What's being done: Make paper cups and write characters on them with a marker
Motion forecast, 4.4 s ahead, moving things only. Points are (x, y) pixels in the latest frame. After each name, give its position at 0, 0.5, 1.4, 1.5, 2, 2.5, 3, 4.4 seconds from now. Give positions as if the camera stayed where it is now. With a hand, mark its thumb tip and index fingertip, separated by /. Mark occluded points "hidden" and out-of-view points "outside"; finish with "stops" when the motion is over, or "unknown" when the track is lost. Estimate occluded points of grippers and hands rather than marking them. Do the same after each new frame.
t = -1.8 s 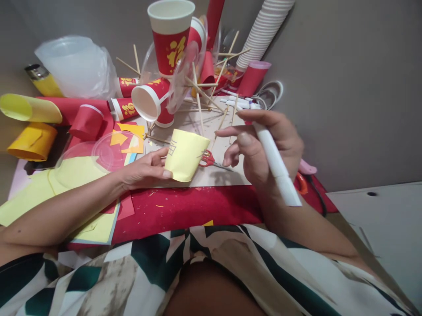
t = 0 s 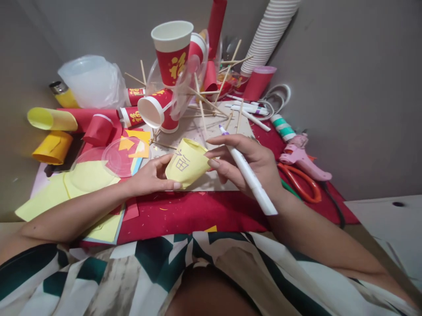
pale yellow paper cup with purple characters: (187, 162) (184, 166) (184, 167) (185, 168) (187, 171) (182, 161) (182, 166) (192, 171)
white marker with purple tip: (249, 174) (239, 183) (231, 190) (231, 191) (226, 196) (254, 179) (261, 188) (242, 182)
left hand: (184, 189)/(189, 162) (184, 189)/(182, 157) (185, 193)/(178, 149) (185, 193)/(178, 150) (185, 195)/(184, 155) (184, 191)/(188, 161) (177, 190)/(193, 171) (191, 194)/(193, 161)
right hand: (206, 164)/(207, 145) (205, 177)/(200, 160) (206, 182)/(198, 168) (206, 181)/(198, 168) (203, 183)/(193, 173) (227, 159)/(228, 134) (244, 170)/(226, 152) (202, 168)/(197, 158)

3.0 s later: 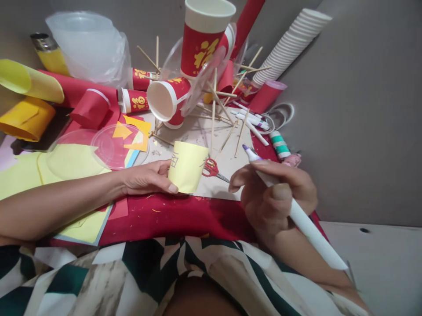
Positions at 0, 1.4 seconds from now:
pale yellow paper cup with purple characters: (187, 167) (198, 175)
white marker with purple tip: (297, 213) (258, 197)
left hand: (180, 194)/(197, 174) (193, 199)/(197, 163)
right hand: (273, 187)/(255, 163) (213, 174)/(210, 162)

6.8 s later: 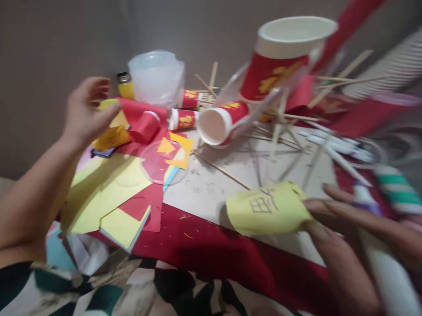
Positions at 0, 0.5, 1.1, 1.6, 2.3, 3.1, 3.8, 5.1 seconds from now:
pale yellow paper cup with purple characters: (268, 209) (278, 216) (263, 203) (262, 212) (268, 218) (264, 209) (267, 215) (279, 201)
white marker with purple tip: (382, 263) outside hidden outside outside outside outside outside
left hand: (131, 111)/(114, 86) (281, 252)/(248, 156) (268, 233)/(267, 182) (258, 232)/(281, 206) (262, 250)/(267, 196) (255, 235)/(276, 215) (253, 238)/(273, 217) (255, 221)/(279, 210)
right hand: (299, 221)/(313, 201) (316, 222)/(349, 205) unknown

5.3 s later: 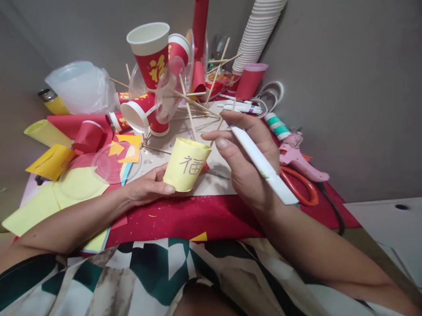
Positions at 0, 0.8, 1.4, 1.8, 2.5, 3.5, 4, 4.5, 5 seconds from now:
pale yellow paper cup with purple characters: (187, 164) (181, 173) (178, 174) (179, 174) (178, 171) (174, 160) (181, 156) (174, 158) (172, 159)
white marker with purple tip: (262, 162) (240, 186) (232, 186) (238, 189) (231, 190) (221, 194) (237, 188) (226, 190) (235, 186)
left hand: (177, 190)/(197, 164) (190, 203)/(187, 162) (187, 203)/(188, 159) (186, 201)/(185, 155) (186, 200)/(187, 157) (176, 180)/(168, 144) (155, 145)/(175, 146) (156, 146)/(172, 154) (154, 147)/(168, 158)
right hand: (214, 140)/(222, 117) (197, 170)/(198, 148) (196, 176)/(196, 151) (197, 176)/(195, 154) (201, 177)/(198, 152) (197, 173)/(190, 154) (208, 166)/(202, 146) (199, 171)/(194, 149) (206, 163)/(209, 137)

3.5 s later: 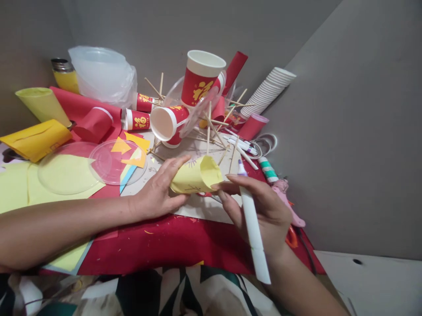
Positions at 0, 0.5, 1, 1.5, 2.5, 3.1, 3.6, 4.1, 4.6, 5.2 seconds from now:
pale yellow paper cup with purple characters: (196, 176) (205, 173) (191, 172) (189, 173) (179, 169) (184, 178) (193, 205) (210, 196) (207, 194) (194, 176)
white marker with purple tip: (253, 226) (276, 223) (267, 224) (277, 221) (256, 216) (265, 216) (258, 220) (267, 218) (262, 208) (288, 211)
left hand: (186, 195)/(196, 157) (178, 154)/(191, 161) (178, 155)/(187, 168) (178, 156)/(182, 170) (165, 153)/(186, 179) (173, 158)/(191, 186) (184, 166)/(195, 196) (186, 168)/(202, 181) (186, 170)/(205, 182) (177, 164)/(196, 178)
right hand: (219, 195)/(228, 176) (234, 191)/(252, 172) (227, 194)/(243, 173) (237, 189)/(260, 166) (223, 190)/(240, 166) (228, 191)/(252, 169) (218, 200)/(243, 173) (230, 181)/(237, 168) (220, 180)/(229, 166) (250, 170)/(251, 155)

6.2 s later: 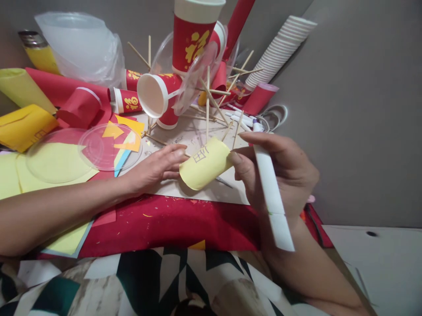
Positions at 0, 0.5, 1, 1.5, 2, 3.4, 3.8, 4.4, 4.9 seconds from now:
pale yellow paper cup with purple characters: (205, 163) (196, 168) (192, 167) (199, 180) (195, 175) (209, 196) (199, 159) (195, 158) (185, 142)
white marker with purple tip: (272, 190) (273, 206) (321, 202) (291, 206) (278, 196) (252, 206) (323, 195) (267, 200) (249, 167)
left hand: (189, 152)/(188, 150) (200, 193)/(202, 158) (181, 188)/(204, 171) (189, 209)/(205, 184) (181, 181)/(201, 147) (200, 177)/(211, 179) (191, 157)/(196, 154) (196, 185)/(192, 145) (192, 170)/(184, 140)
right hand: (227, 158)/(238, 136) (232, 175)/(256, 143) (269, 163)/(294, 131) (229, 176)/(252, 151) (223, 176)/(258, 138) (215, 191)/(222, 160) (264, 144)/(271, 135) (214, 168)/(226, 157) (235, 149)/(241, 126)

